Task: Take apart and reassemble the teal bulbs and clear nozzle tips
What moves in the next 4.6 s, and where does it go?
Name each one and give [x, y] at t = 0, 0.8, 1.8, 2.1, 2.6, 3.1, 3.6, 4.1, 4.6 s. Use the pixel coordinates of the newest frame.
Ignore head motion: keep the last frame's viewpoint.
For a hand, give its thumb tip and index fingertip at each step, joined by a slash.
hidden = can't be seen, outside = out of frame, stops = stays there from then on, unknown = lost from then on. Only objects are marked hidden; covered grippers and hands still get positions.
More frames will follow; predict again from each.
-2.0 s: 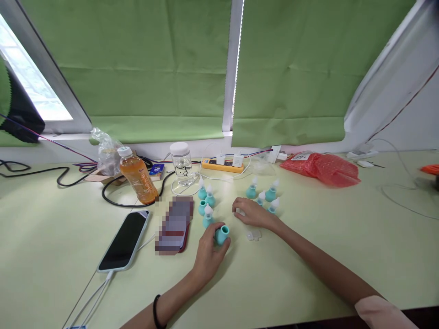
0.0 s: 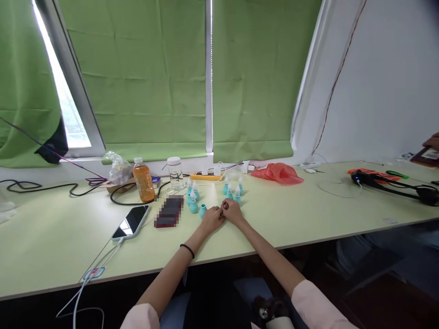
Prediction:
right hand: [221, 202]/[222, 203] [224, 200]/[224, 202] [226, 211]/[226, 212] [224, 211]/[226, 212] [225, 212]/[228, 213] [223, 212]/[228, 213] [223, 210]/[230, 214] [222, 208]/[225, 212] [223, 218]/[222, 214]

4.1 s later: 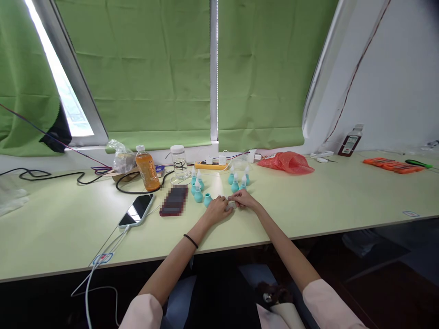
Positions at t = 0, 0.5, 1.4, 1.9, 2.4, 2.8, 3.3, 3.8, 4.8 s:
teal bulb: [207, 200] [207, 200] [219, 202] [218, 201] [218, 198] [218, 199] [219, 202] [221, 202] [213, 194]
clear nozzle base: [230, 202] [228, 202] [230, 196] [227, 200] [227, 197] [227, 197] [227, 202] [227, 202] [218, 189]
left hand: [232, 208]/[228, 208] [226, 205]/[226, 203] [223, 207]/[222, 199] [225, 204]/[223, 200] [226, 202]/[223, 198] [226, 202]/[222, 202] [226, 206]/[224, 202] [229, 207]/[226, 200] [219, 193]/[215, 191]
right hand: [228, 199]/[231, 203] [229, 209]/[228, 205] [232, 197]/[231, 196] [230, 198]/[231, 200] [229, 194]/[230, 200] [230, 197]/[227, 195] [229, 201]/[231, 206] [229, 201]/[233, 207] [227, 194]/[227, 189]

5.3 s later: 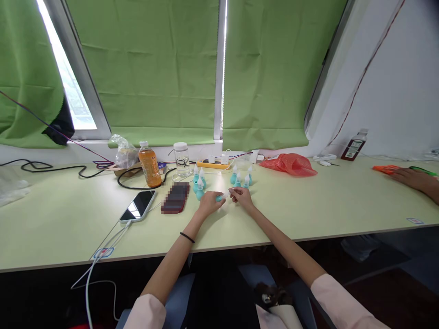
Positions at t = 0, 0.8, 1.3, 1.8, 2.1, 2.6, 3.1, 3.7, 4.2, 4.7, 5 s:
teal bulb: [219, 198] [218, 199] [219, 203] [224, 196] [227, 191] [231, 184] [227, 188] stops
clear nozzle base: [224, 196] [224, 198] [225, 201] [226, 197] [227, 195] [233, 178] [227, 183] stops
clear nozzle tip: [228, 193] [228, 198] [229, 200] [228, 196] [229, 193] [234, 176] [231, 177] [228, 179] stops
left hand: [224, 199]/[223, 195] [227, 200]/[225, 195] [227, 203]/[226, 198] [229, 200]/[227, 197] [229, 197]/[227, 191] [226, 202]/[228, 194] [222, 201]/[224, 197] [219, 201]/[222, 197] [221, 201]/[224, 197] [221, 201]/[221, 205] [221, 210]/[219, 211]
right hand: [229, 190]/[228, 192] [230, 194]/[229, 199] [230, 196]/[230, 201] [230, 192]/[231, 199] [230, 188]/[232, 196] [233, 174]/[234, 179] [227, 177]/[230, 176] [242, 199]/[239, 194] [239, 196]/[235, 193] [236, 202]/[236, 199] [234, 198]/[236, 200]

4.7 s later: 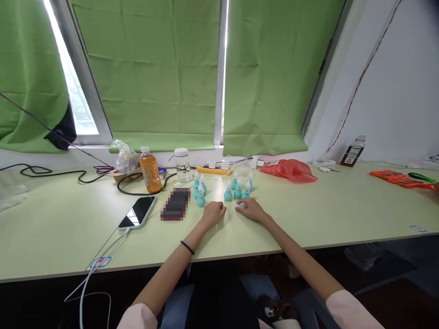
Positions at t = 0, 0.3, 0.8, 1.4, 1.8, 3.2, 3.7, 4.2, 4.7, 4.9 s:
teal bulb with clear nozzle: [201, 200] [201, 200] [201, 200] [201, 200] [198, 209] stops
clear nozzle base: [241, 206] [238, 203] [230, 206] [230, 204] [230, 204] [223, 202] stops
left hand: [222, 208]/[222, 212] [222, 218]/[220, 219] [222, 201]/[220, 197] [223, 204]/[222, 200] [220, 202]/[226, 198] [221, 200]/[220, 199] [221, 200]/[222, 198] [222, 199]/[222, 199] stops
right hand: [237, 209]/[237, 205] [235, 205]/[237, 206] [229, 205]/[232, 208] [228, 206]/[232, 207] [228, 205]/[231, 206] [221, 203]/[219, 203] [222, 200]/[221, 204] stops

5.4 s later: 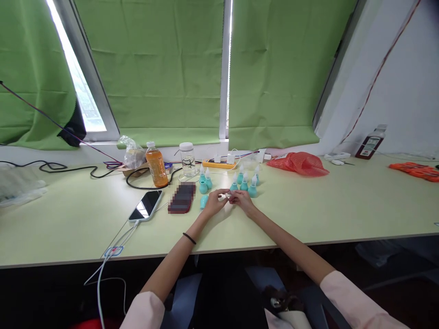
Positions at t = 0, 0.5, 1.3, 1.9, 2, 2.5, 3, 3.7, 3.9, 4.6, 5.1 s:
teal bulb with clear nozzle: [204, 202] [204, 202] [204, 202] [204, 202] [204, 202] [204, 202] [206, 198] [213, 188] stops
left hand: [226, 199]/[231, 190] [225, 200]/[229, 195] [225, 200]/[230, 193] [225, 200]/[227, 194] [225, 200]/[227, 197] [224, 199]/[227, 192] [197, 204]/[212, 202] [221, 199]/[224, 197] [220, 196]/[224, 191] [224, 194]/[224, 190] [224, 194]/[224, 191]
right hand: [231, 192]/[229, 195] [228, 194]/[227, 196] [230, 190]/[228, 192] [227, 195]/[227, 197] [227, 195]/[227, 197] [228, 193]/[228, 195] [225, 194]/[225, 196] [233, 201]/[231, 196] [233, 199]/[230, 194] [234, 193]/[236, 191] [232, 198]/[231, 194]

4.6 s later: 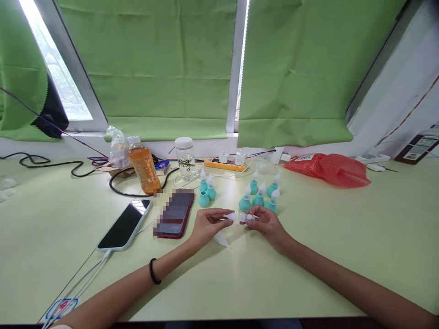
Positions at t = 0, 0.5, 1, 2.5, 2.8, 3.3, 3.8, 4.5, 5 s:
teal bulb: [204, 199] [204, 199] [204, 199] [205, 198] [223, 222] [228, 220] [227, 223] [229, 225] [230, 224]
clear nozzle base: [244, 218] [245, 222] [243, 228] [245, 225] [244, 222] [241, 222] [240, 224] stops
clear nozzle tip: [232, 217] [235, 219] [235, 221] [241, 222] [250, 223] [247, 224] [246, 225] [246, 231] [245, 227]
left hand: [233, 223]/[233, 213] [235, 223]/[233, 215] [236, 225]/[233, 216] [208, 200]/[204, 196] [227, 225]/[231, 216] [230, 226]/[233, 217] [233, 230]/[227, 221] [231, 230]/[228, 223] [236, 230]/[238, 220]
right hand: [248, 222]/[252, 216] [246, 229]/[244, 220] [243, 232]/[236, 217] [242, 228]/[240, 221] [246, 228]/[240, 219] [245, 228]/[243, 221] [244, 231]/[240, 223] [244, 234]/[237, 231] [239, 230]/[243, 230]

